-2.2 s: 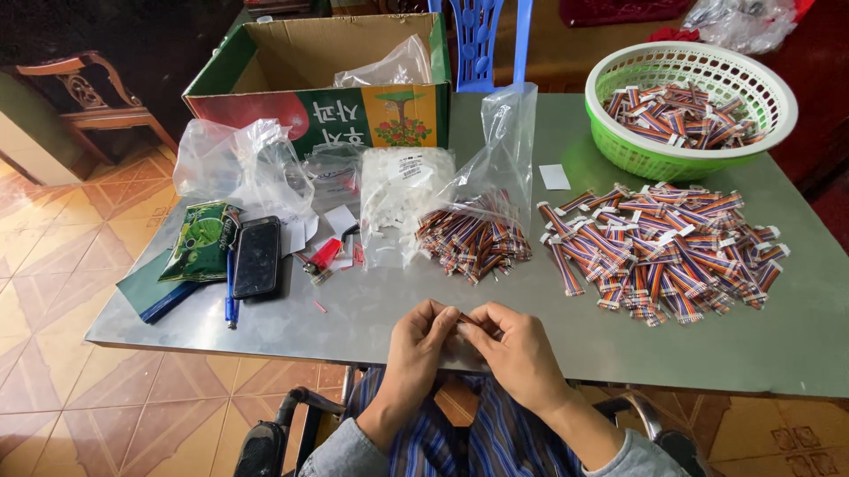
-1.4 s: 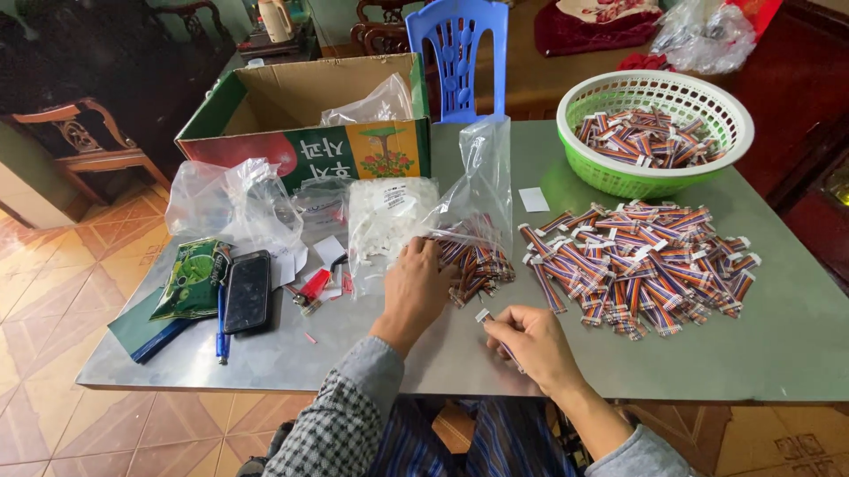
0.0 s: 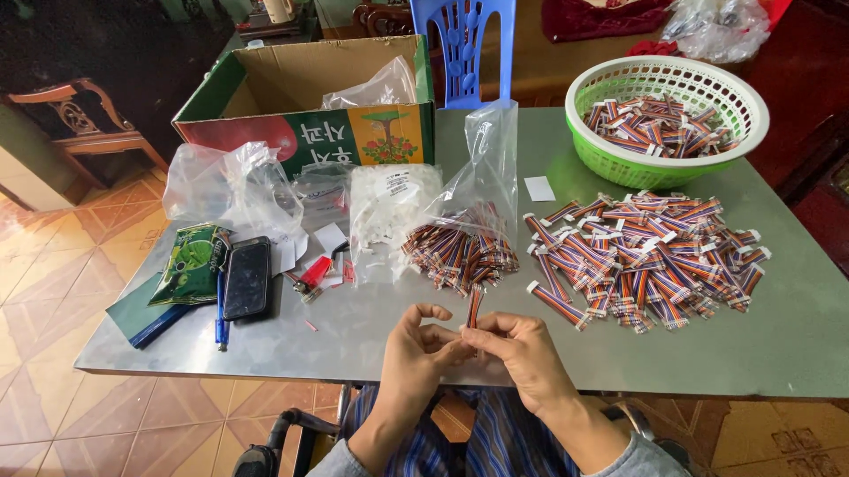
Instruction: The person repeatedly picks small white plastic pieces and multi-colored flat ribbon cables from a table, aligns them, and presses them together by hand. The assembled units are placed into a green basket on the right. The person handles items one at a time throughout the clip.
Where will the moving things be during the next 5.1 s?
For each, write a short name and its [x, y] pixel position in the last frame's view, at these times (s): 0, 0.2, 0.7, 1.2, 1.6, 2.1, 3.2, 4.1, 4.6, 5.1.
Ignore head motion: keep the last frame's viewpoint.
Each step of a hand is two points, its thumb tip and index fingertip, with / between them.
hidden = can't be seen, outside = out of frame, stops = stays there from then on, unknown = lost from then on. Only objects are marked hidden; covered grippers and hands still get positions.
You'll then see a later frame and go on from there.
multicolored ribbon cable: [474, 315] [472, 332] [466, 353] [461, 371] [473, 369] [482, 329] [476, 330] [516, 286] [513, 306] [486, 332]
small white plastic connector: hidden hidden hidden hidden hidden hidden hidden hidden [421, 318] [452, 329]
handful of white plastic connectors: hidden hidden hidden hidden hidden hidden hidden [371, 292] [385, 305] [385, 305]
left hand: [470, 341]/[449, 321] [470, 358]/[450, 333] [462, 372]/[446, 349] [454, 342]/[447, 347] [459, 337]/[452, 348] [388, 278]/[392, 265] [403, 266]/[395, 269] [441, 303]/[452, 296] [447, 308]/[441, 304] [445, 328]/[449, 327]
right hand: [463, 333]/[465, 342] [462, 334]/[466, 346] [457, 338]/[458, 347] [449, 356]/[460, 373] [453, 348]/[468, 368] [468, 322]/[467, 334] [465, 326]/[463, 340] [499, 284]/[498, 293] [494, 306]/[496, 317] [474, 332]/[475, 347]

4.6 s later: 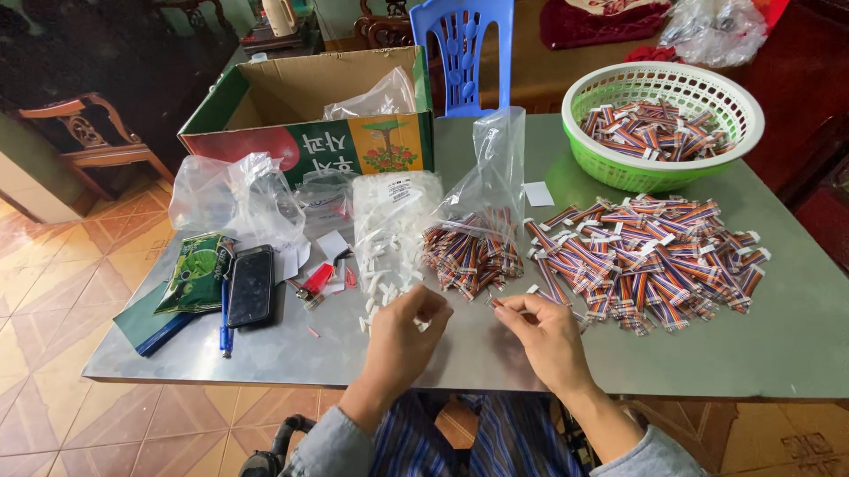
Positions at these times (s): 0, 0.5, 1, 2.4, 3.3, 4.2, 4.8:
multicolored ribbon cable: [513, 310] [486, 336] [479, 341] [486, 350] stops
small white plastic connector: [422, 323] [453, 334] [452, 333] [460, 347] stops
left hand: [448, 314]/[442, 309] [446, 333]/[450, 332] [445, 329]/[455, 317] [457, 350]/[464, 335] [455, 346]/[465, 338] stops
right hand: [495, 311]/[496, 322] [475, 336]/[476, 352] [465, 342]/[461, 350] [473, 352]/[478, 370] [468, 346]/[476, 361] [464, 353]/[469, 366] [460, 350]/[462, 358]

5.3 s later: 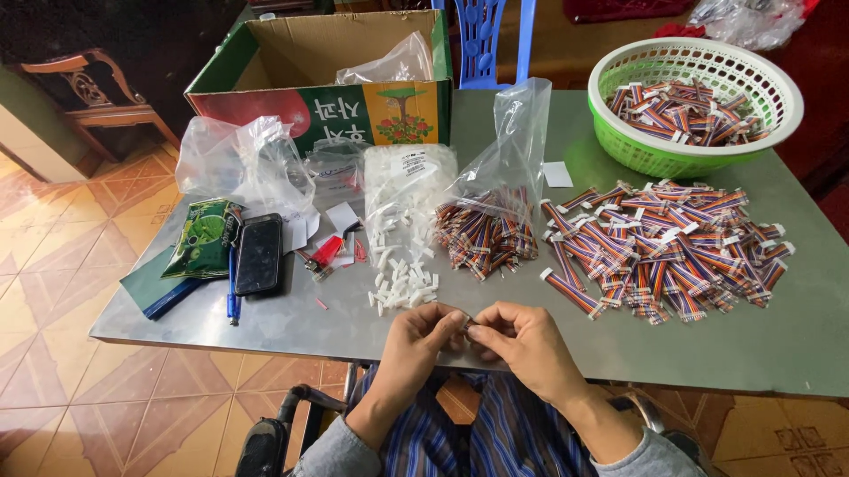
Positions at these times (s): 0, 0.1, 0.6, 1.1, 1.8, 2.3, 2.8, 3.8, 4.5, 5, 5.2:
multicolored ribbon cable: [487, 327] [488, 328] [484, 327] [482, 329] [523, 307] [523, 308] [518, 314] [570, 289] [577, 293] stops
multicolored ribbon cable: hidden hidden hidden hidden hidden hidden [470, 269] [469, 294] [482, 324] [475, 345] [473, 348]
small white plastic connector: hidden hidden hidden hidden [503, 289] [502, 290] [498, 298] [549, 274] stops
left hand: [461, 313]/[465, 332] [462, 313]/[464, 332] [464, 308]/[458, 334] [465, 312]/[463, 333] [500, 246]/[469, 252] [471, 254]/[461, 247] [467, 292]/[462, 287] [470, 318]/[477, 314] [484, 350]/[457, 329] [470, 325]/[467, 326] [470, 328]/[466, 332]
right hand: [469, 330]/[472, 339] [470, 329]/[472, 342] [470, 322]/[467, 334] [467, 326]/[464, 337] [502, 300]/[501, 311] [503, 302]/[502, 312] [502, 306]/[505, 323] [541, 293]/[546, 293] [471, 329]/[474, 336] [466, 336]/[474, 348] [462, 342]/[468, 353]

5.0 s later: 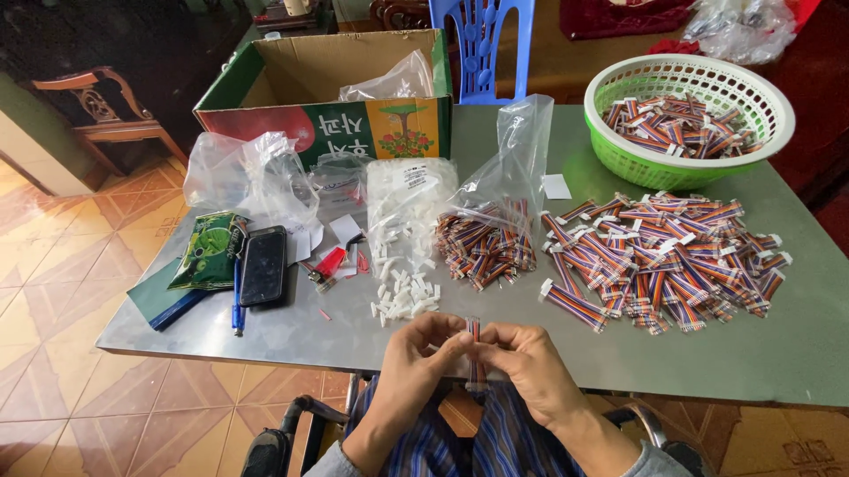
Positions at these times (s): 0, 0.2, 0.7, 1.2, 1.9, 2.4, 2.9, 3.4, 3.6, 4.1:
multicolored ribbon cable: [475, 354] [473, 357] [476, 358] [480, 368] [472, 361] [501, 334] [505, 330] [498, 330] stops
small white plastic connector: hidden hidden hidden hidden hidden hidden [427, 325] [457, 317] [463, 318] [467, 323]
left hand: [470, 334]/[467, 335] [470, 337]/[466, 341] [475, 336]/[469, 338] [474, 343]/[466, 344] [452, 344]/[449, 365] [442, 321]/[447, 309] [457, 313]/[454, 315] [459, 321]/[458, 317] [456, 319]/[467, 308] [460, 321]/[471, 312]
right hand: [467, 345]/[474, 357] [463, 351]/[468, 362] [465, 350]/[472, 362] [462, 360]/[470, 370] [456, 359]/[449, 365] [487, 334]/[488, 346] [492, 326]/[497, 344] [481, 328]/[475, 338] stops

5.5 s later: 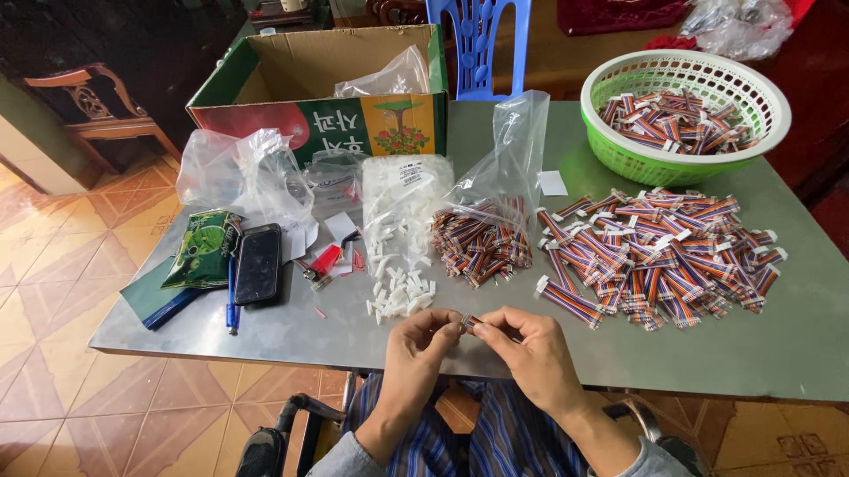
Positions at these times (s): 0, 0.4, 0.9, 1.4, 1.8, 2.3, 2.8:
left hand: [456, 322]/[463, 327] [465, 320]/[466, 332] [457, 319]/[463, 307] [458, 319]/[468, 309] [461, 322]/[471, 313] [463, 334]/[472, 321] [465, 332]/[474, 324]

